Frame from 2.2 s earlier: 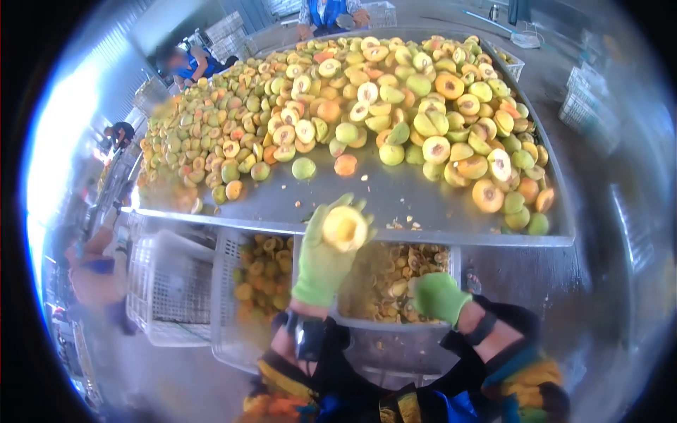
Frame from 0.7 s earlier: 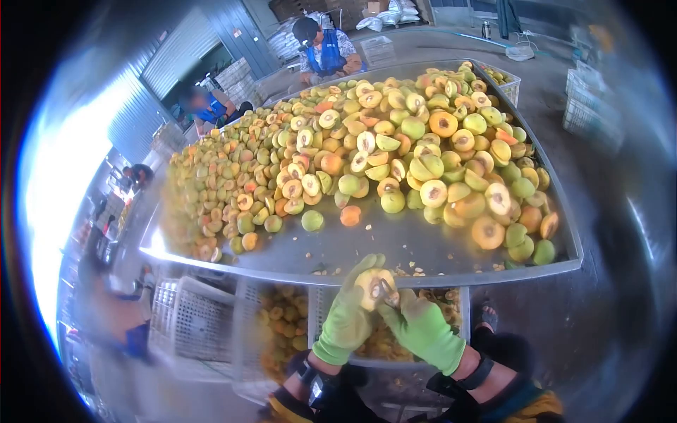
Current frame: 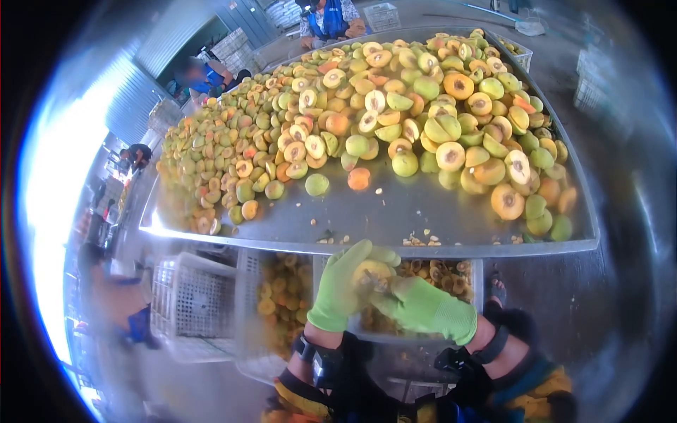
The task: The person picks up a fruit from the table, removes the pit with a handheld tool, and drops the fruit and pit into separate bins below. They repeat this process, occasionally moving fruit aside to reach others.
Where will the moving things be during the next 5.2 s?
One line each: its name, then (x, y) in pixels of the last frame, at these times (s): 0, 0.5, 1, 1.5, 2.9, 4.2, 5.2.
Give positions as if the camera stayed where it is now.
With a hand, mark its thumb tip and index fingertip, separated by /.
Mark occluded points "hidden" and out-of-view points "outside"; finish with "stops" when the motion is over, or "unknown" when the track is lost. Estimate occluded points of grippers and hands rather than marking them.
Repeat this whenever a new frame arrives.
metal pitting tool: (376, 283) (381, 284) hidden hidden hidden (390, 255) hidden
yellow peach half: (451, 155) (451, 155) (451, 155) (451, 155) (459, 177) (379, 254) (395, 272)
left hand: (364, 245)/(386, 256) (371, 248)/(387, 253) (389, 268)/(397, 276) (397, 282)/(396, 289) (462, 178)/(454, 179) (352, 237)/(378, 231) (383, 243)/(404, 261)
right hand: (374, 298)/(389, 300) (377, 299)/(386, 298) (378, 308)/(376, 315) (373, 310)/(384, 328) (485, 272)/(487, 270) (380, 275)/(391, 268) (384, 297)/(393, 310)

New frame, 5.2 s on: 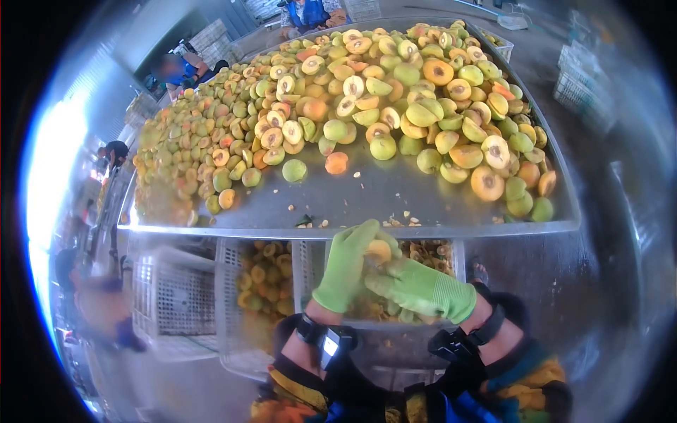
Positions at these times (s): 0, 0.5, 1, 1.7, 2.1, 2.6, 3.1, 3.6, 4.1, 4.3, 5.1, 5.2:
metal pitting tool: hidden hidden hidden (403, 255) (369, 248) (357, 248) (347, 262) (365, 265) (364, 270) (362, 268) stops
yellow peach half: (378, 252) (294, 254) hidden hidden hidden hidden hidden hidden hidden hidden hidden hidden
yellow peach half: (454, 173) (454, 173) (434, 195) (390, 240) (359, 238) (344, 240) (341, 252) (361, 254) stops
left hand: (364, 222)/(386, 241) (295, 245)/(290, 240) (462, 180)/(448, 174) (379, 235)/(388, 230) (328, 224)/(357, 217) (306, 229)/(337, 217) (313, 231)/(340, 229) (337, 234)/(360, 234) (343, 248)/(363, 241) (332, 244)/(360, 241) (333, 236)/(367, 239) (328, 234)/(364, 238)
right hand: (368, 276)/(377, 291) (394, 305)/(402, 311) (444, 304)/(441, 304) (400, 276)/(412, 271) (368, 269)/(379, 266) (357, 272)/(358, 264) (344, 277)/(351, 284) (359, 276)/(366, 295) (361, 285)/(366, 301) (358, 282)/(365, 299) stops

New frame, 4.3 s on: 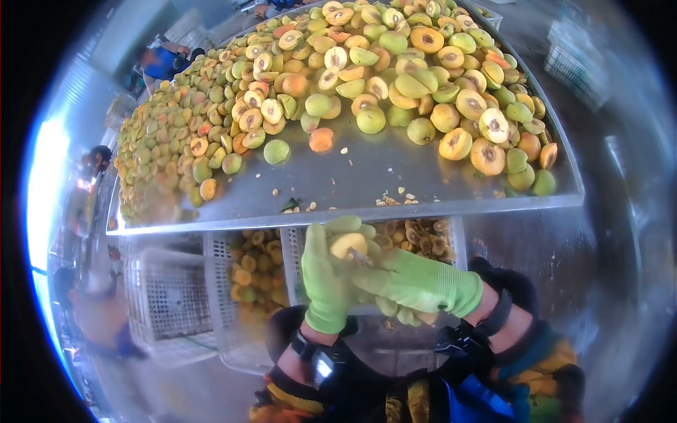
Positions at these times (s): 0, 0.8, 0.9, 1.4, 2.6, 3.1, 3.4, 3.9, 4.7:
metal pitting tool: (358, 257) (359, 253) (354, 253) (359, 251) (375, 270) (422, 261) (412, 246) (439, 228) (539, 187)
yellow peach half: (349, 247) (353, 240) (347, 241) (353, 239) (357, 239) (353, 251) (372, 257) (359, 282) hidden
left hand: (321, 232)/(353, 226) (322, 222)/(360, 223) (316, 221)/(357, 222) (329, 217)/(363, 222) (347, 217)/(355, 218) (323, 222)/(334, 197) (343, 225)/(342, 204) (335, 245)/(334, 223) (462, 159)/(455, 133)
right hand: (355, 274)/(363, 291) (355, 270)/(366, 290) (352, 271)/(363, 291) (354, 269)/(363, 289) (372, 288)/(390, 312) (424, 273)/(428, 269) (416, 270)/(419, 255) (443, 241)/(442, 239) (529, 197)/(527, 197)

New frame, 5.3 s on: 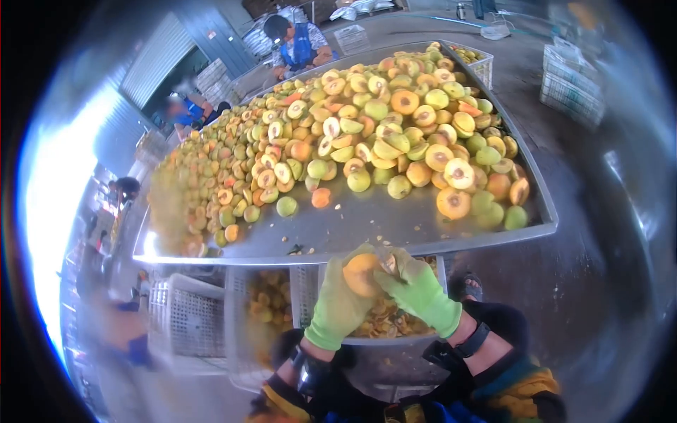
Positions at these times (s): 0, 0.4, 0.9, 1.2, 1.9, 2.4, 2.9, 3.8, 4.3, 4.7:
metal pitting tool: (388, 264) (350, 276) (320, 273) (322, 274) hidden hidden hidden (356, 278) (338, 272) (325, 277)
orange-yellow peach half: (362, 274) (331, 268) (320, 263) (330, 266) (352, 289) (254, 294) hidden hidden hidden hidden
large orange peach half: (453, 203) (453, 203) (453, 203) (453, 203) (453, 203) (453, 203) (454, 202) (351, 272) (334, 267) (316, 265)
left hand: (378, 277)/(371, 252) (300, 251)/(326, 243) (294, 257)/(309, 239) (300, 254)/(319, 240) (339, 277)/(357, 279) (245, 286)/(248, 281) (454, 204)/(432, 184) (333, 264)/(349, 255) (329, 265)/(325, 249) (304, 261)/(304, 250)
right hand: (380, 275)/(383, 260) (346, 288)/(362, 279) (312, 284)/(325, 293) (319, 279)/(327, 306) (337, 305)/(347, 329) (386, 316)/(391, 308) (422, 325)/(420, 322) (361, 290)/(379, 289) (340, 290)/(346, 289) (318, 295)/(327, 291)

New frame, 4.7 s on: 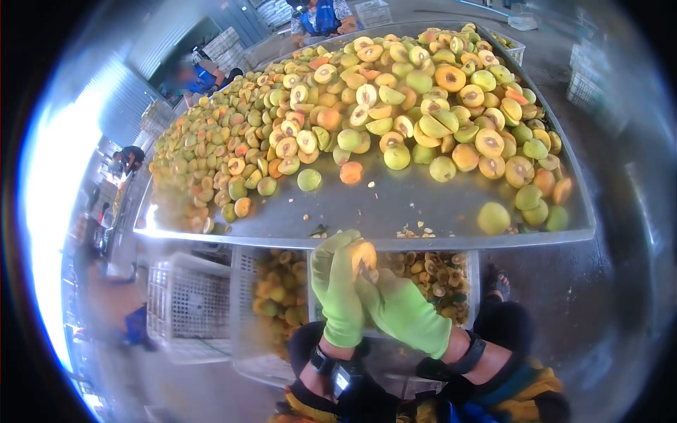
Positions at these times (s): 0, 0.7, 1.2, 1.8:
metal pitting tool: (366, 271) (380, 282) hidden hidden
large orange peach half: (363, 258) (382, 267) (393, 273) (404, 292)
left hand: (348, 254)/(346, 239) (362, 248)/(373, 243) (385, 263)/(394, 254) (400, 281)/(410, 279)
right hand: (358, 293)/(366, 286) (377, 289)/(390, 319) (388, 289)/(393, 324) (386, 312)/(396, 336)

